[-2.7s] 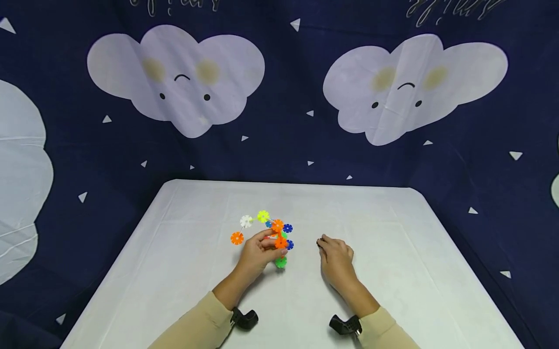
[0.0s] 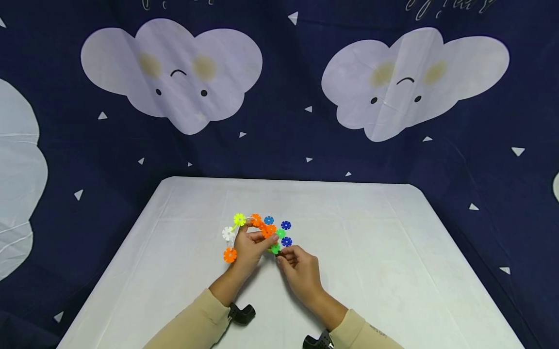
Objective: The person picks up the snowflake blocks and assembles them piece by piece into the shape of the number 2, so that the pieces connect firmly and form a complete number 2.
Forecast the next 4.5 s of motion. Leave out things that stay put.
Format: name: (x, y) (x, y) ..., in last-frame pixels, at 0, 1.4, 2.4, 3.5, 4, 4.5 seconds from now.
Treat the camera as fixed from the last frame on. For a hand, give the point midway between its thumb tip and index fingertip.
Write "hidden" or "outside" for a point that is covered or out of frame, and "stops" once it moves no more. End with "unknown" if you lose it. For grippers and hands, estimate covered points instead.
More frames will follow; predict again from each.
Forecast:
multicolored snowflake block chain: (258, 222) (260, 220) (264, 214) (256, 211) (258, 213) (251, 209)
dark brown snowflake block: (277, 255) (280, 254) (268, 256) (262, 252) (264, 253) (265, 248)
dark blue snowflake block: (286, 241) (286, 241) (286, 241) (284, 244) (285, 247) (277, 253)
left hand: (267, 230) (271, 230) (269, 226) (261, 223) (263, 225) (258, 220)
right hand: (279, 257) (282, 256) (291, 251) (287, 246) (285, 247) (277, 252)

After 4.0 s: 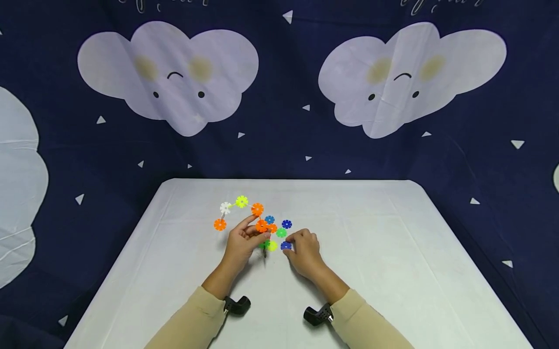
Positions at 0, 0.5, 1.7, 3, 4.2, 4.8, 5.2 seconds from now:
multicolored snowflake block chain: (258, 212) (251, 209) (251, 209) (265, 208) (285, 205) (293, 207) (290, 207)
dark blue snowflake block: (286, 246) (278, 252) (272, 252) (270, 258) (276, 244) (273, 243) (271, 242)
left hand: (263, 224) (258, 220) (260, 224) (269, 225) (282, 239) (283, 245) (277, 243)
right hand: (285, 246) (278, 252) (273, 253) (272, 256) (277, 250) stops

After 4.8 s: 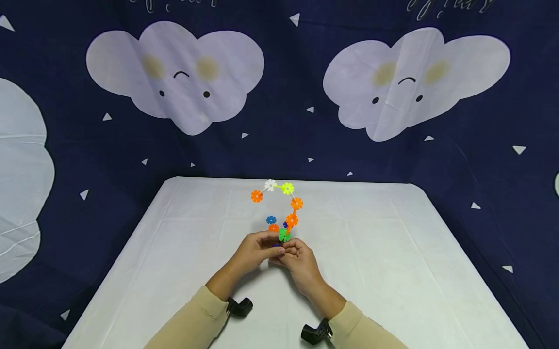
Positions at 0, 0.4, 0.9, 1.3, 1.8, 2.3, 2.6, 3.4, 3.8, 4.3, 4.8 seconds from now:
multicolored snowflake block chain: (296, 207) (292, 208) (292, 209) (293, 213) (294, 215) (292, 214) (290, 213) (290, 217) (291, 217) stops
dark blue snowflake block: (275, 243) (273, 242) (269, 241) (267, 243) (268, 244) (267, 244) (267, 244) (268, 247) (267, 249) stops
yellow snowflake block: hidden hidden (275, 245) (277, 248) (281, 253) (278, 249) (276, 248) (277, 252) (276, 253) stops
left hand: (285, 245) (279, 243) (275, 242) (274, 244) (274, 245) (274, 245) (273, 245) (274, 248) (272, 250) (275, 253) (276, 253)

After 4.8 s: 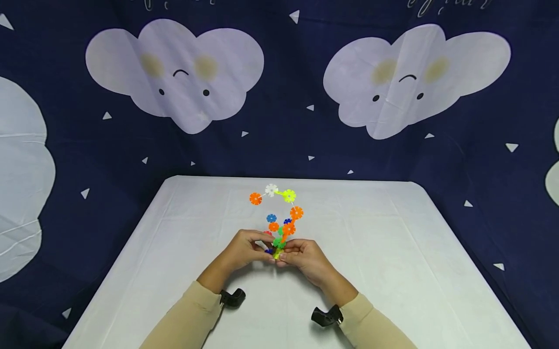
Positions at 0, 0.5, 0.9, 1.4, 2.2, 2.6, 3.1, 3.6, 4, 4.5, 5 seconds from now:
multicolored snowflake block chain: (295, 216) (276, 199) (275, 196) (276, 198) (282, 202) (286, 205) stops
dark blue snowflake block: (270, 251) (260, 243) hidden hidden hidden (260, 237) stops
yellow snowflake block: (277, 255) (267, 237) (266, 234) (266, 233) (268, 237) (270, 240) stops
white snowflake block: hidden hidden hidden (264, 254) (281, 239) stops
left hand: (276, 251) (264, 235) (262, 231) (262, 231) (265, 234) (267, 236) stops
right hand: (280, 255) (280, 250) (266, 257) (263, 256) (282, 236) stops

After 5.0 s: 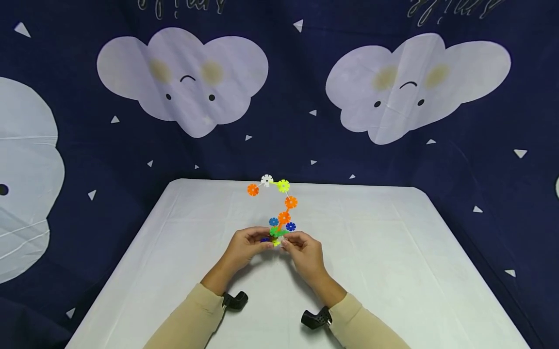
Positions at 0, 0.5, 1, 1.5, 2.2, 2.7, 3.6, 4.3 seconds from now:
right hand: (283, 240) (294, 234) (290, 237) (285, 239) (288, 241) (291, 236) stops

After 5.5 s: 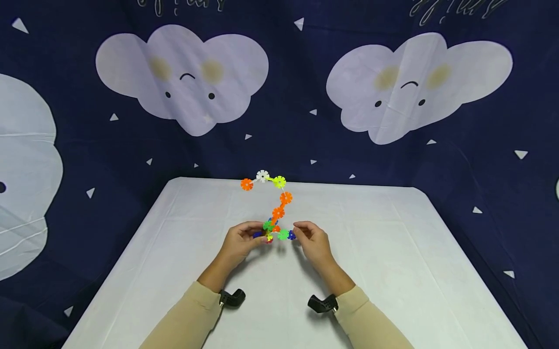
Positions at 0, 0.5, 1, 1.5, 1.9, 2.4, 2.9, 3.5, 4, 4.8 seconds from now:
right hand: (295, 228) (289, 234) (290, 237) (289, 243) (292, 240) (297, 230) (293, 233) stops

